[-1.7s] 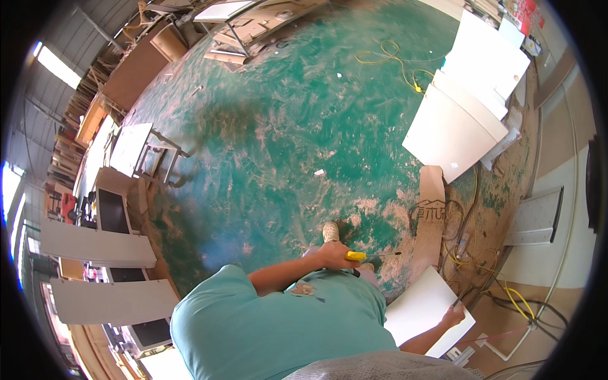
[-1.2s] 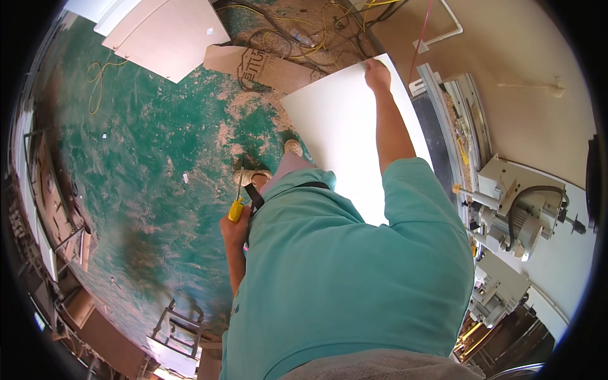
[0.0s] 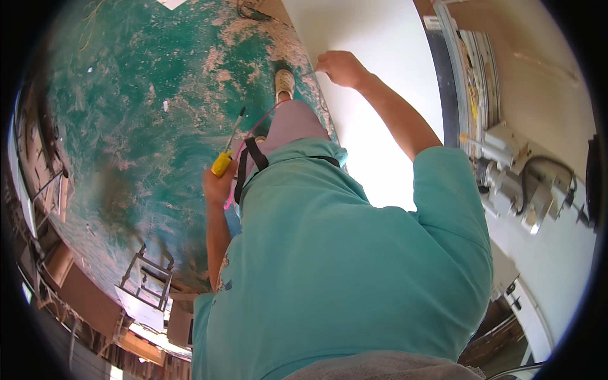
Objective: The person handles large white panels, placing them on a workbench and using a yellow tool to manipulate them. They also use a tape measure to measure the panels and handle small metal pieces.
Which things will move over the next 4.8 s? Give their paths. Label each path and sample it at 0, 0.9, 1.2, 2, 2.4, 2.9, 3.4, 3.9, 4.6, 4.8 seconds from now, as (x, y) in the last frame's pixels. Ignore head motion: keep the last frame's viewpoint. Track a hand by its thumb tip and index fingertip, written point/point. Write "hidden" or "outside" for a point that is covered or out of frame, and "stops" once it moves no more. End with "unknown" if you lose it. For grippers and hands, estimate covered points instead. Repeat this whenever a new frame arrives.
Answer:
yellow air blow gun with pink hose: (221, 163) (294, 277) (308, 288) (332, 306) (340, 315) (337, 320) (336, 316) (327, 319) (338, 307) (332, 306)
small metal blade: (312, 72) (365, 228) (375, 270) hidden hidden hidden hidden hidden (392, 281) (377, 283)
left hand: (233, 161)/(231, 163) (301, 277)/(298, 276) (316, 288)/(312, 287) (337, 308)/(333, 307) (344, 315)/(341, 315) (341, 319)/(338, 320) (340, 315)/(337, 315) (332, 319)/(329, 319) (341, 310)/(332, 307) (336, 310)/(327, 307)
right hand: (330, 69)/(319, 71) (374, 227)/(369, 227) (383, 272)/(381, 271) (382, 296)/(379, 296) (380, 283)/(379, 280) (425, 261)/(425, 259) (363, 294)/(362, 291) (380, 263)/(378, 261) (392, 285)/(392, 283) (376, 287)/(375, 285)

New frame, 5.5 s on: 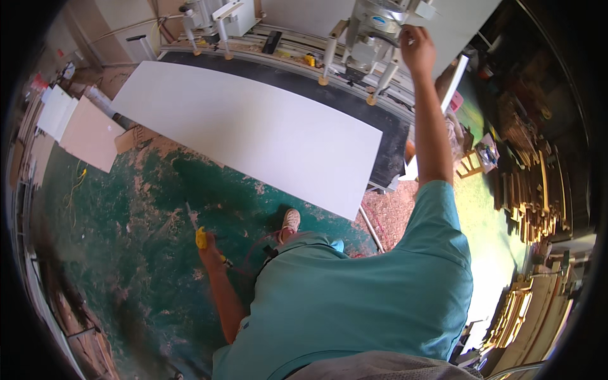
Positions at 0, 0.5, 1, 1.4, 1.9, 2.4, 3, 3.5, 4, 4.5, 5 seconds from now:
yellow air blow gun with pink hose: (200, 237) (257, 113) (270, 155) (375, 242) (335, 132) (296, 107) (292, 90) (273, 190) (249, 171) (220, 158) (351, 219)
long white panel: (261, 128) (261, 128) (247, 147) (260, 152) (247, 140) (230, 155) (237, 159) (253, 163) (251, 154) (254, 146) (265, 139)
left hand: (208, 232)/(213, 235) (254, 123)/(257, 114) (171, 127)/(161, 125) (175, 130)/(175, 135) (201, 149)/(209, 152) (163, 148)/(169, 147) (168, 145)/(178, 139) (190, 131)/(203, 130) (196, 123)/(208, 125) (178, 132)/(184, 143) (328, 127)/(332, 117)
right hand: (403, 35)/(402, 32) (283, 104)/(287, 85) (266, 158)/(269, 158) (369, 240)/(374, 242) (330, 132)/(335, 139) (293, 114)/(295, 106) (289, 93)/(294, 82) (287, 175)/(288, 168) (256, 167)/(258, 160) (225, 163)/(226, 149) (346, 218)/(356, 218)

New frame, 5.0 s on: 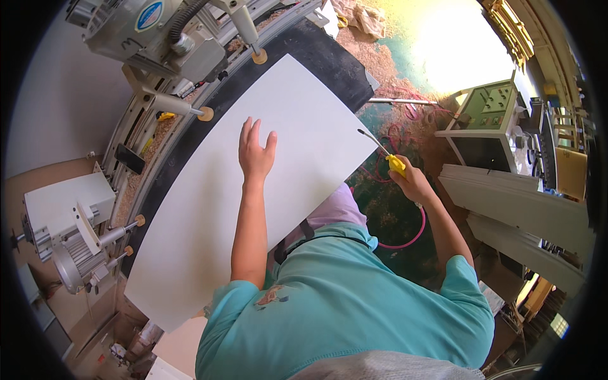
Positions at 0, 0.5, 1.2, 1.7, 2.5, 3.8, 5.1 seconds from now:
yellow air blow gun with pink hose: (396, 164) (413, 176) (351, 135) (215, 288) (262, 238) (244, 248) (269, 253)
long white panel: (237, 185) (272, 151) (235, 203) (202, 254) (234, 194) stops
left hand: (273, 137)/(258, 123) (308, 78)/(285, 62) (251, 242)/(237, 241) (226, 273)/(218, 262) (272, 232)/(272, 239) (246, 237)/(260, 240) (276, 244)/(283, 251)
right hand: (393, 171)/(396, 157) (409, 180)/(410, 170) (353, 152)/(349, 140) (222, 290)/(210, 276) (278, 88)/(283, 93) outside (336, 102)/(333, 103)

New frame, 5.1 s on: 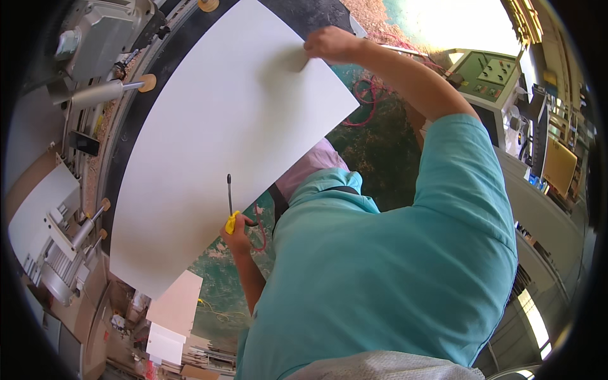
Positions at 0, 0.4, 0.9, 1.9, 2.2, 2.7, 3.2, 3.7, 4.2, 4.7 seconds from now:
yellow air blow gun with pink hose: (232, 222) (244, 209) (241, 257) (202, 311) (202, 315) (202, 321) (213, 321) (217, 304) (236, 304) (271, 284)
small metal blade: (305, 64) (313, 94) (248, 6) hidden hidden hidden (155, 286) (161, 282) (168, 277) (171, 243)
left hand: (239, 213)/(247, 219) (253, 204)/(256, 208) (242, 252)/(251, 253) (197, 309)/(204, 307) (198, 313)/(203, 311) (197, 319)/(201, 317) (209, 320)/(213, 318) (211, 302)/(216, 299) (230, 302)/(235, 299) (266, 283)/(276, 279)
right hand: (314, 50)/(309, 50) (328, 98)/(323, 94) (243, 9)/outside (110, 242)/(108, 237) (107, 252)/(104, 248) (186, 299)/(186, 298) (149, 285)/(153, 285) (164, 274)/(169, 274) (164, 276)/(168, 275) (172, 240)/(171, 244)

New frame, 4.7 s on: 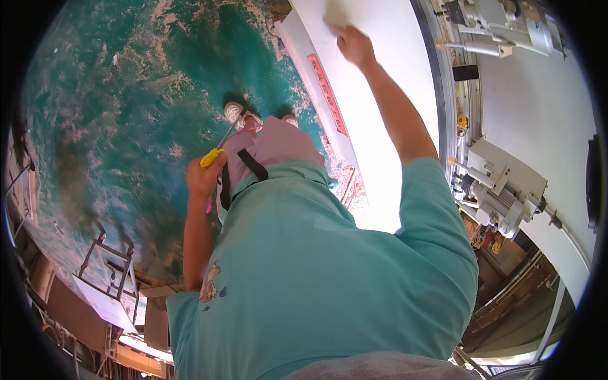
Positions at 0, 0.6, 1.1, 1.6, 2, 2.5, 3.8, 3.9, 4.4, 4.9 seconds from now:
yellow air blow gun with pink hose: (211, 158) (305, 226) (335, 244) (321, 253) (330, 244) (315, 244) (400, 116) (413, 96) (342, 53) (345, 61)
small metal blade: (334, 29) (365, 226) (382, 225) (379, 226) (377, 228) hidden hidden hidden hidden hidden
left hand: (223, 153)/(219, 165) (314, 226)/(308, 231) (342, 247)/(327, 248) (329, 255)/(316, 257) (336, 249)/(320, 246) (328, 243)/(323, 240) (202, 219)/(207, 223) (194, 209)/(196, 210) (207, 96)/(207, 91) (226, 55)/(228, 44)
right hand: (340, 36)/(331, 26) (373, 229)/(364, 226) (382, 231)/(382, 224) (357, 241)/(355, 236) (376, 232)/(377, 227) (476, 231)/(480, 230) (396, 124)/(393, 121) (403, 100)/(409, 99) (340, 62)/(347, 60) (337, 65)/(349, 63)

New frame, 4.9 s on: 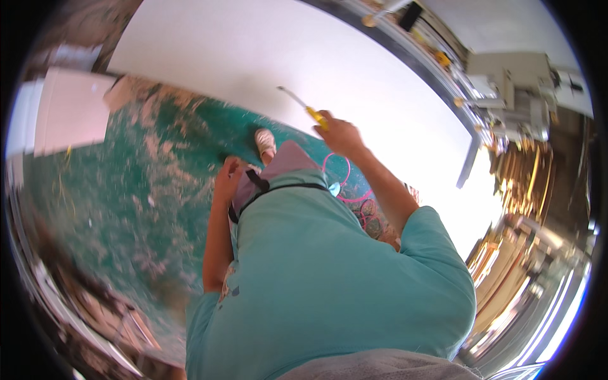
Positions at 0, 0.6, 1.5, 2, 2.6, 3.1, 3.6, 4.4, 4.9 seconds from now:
yellow air blow gun with pink hose: (317, 118) (423, 199) (431, 217) (437, 252) (428, 261) (384, 78) hidden hidden hidden
left hand: (239, 170)/(233, 159) (240, 148)/(240, 139) (247, 232)/(244, 231) (373, 115)/(375, 101) (378, 88)/(378, 72) (208, 229)/(203, 230) (353, 239)/(354, 239) (213, 288)/(214, 287) (224, 303)/(227, 302)
right hand: (315, 128)/(321, 114) (425, 197)/(421, 194) (421, 215)/(427, 220) (430, 249)/(435, 258) (424, 250)/(422, 262) (384, 66)/(384, 78) (326, 57)/(323, 43) (184, 164)/(185, 158) (121, 294)/(120, 292)

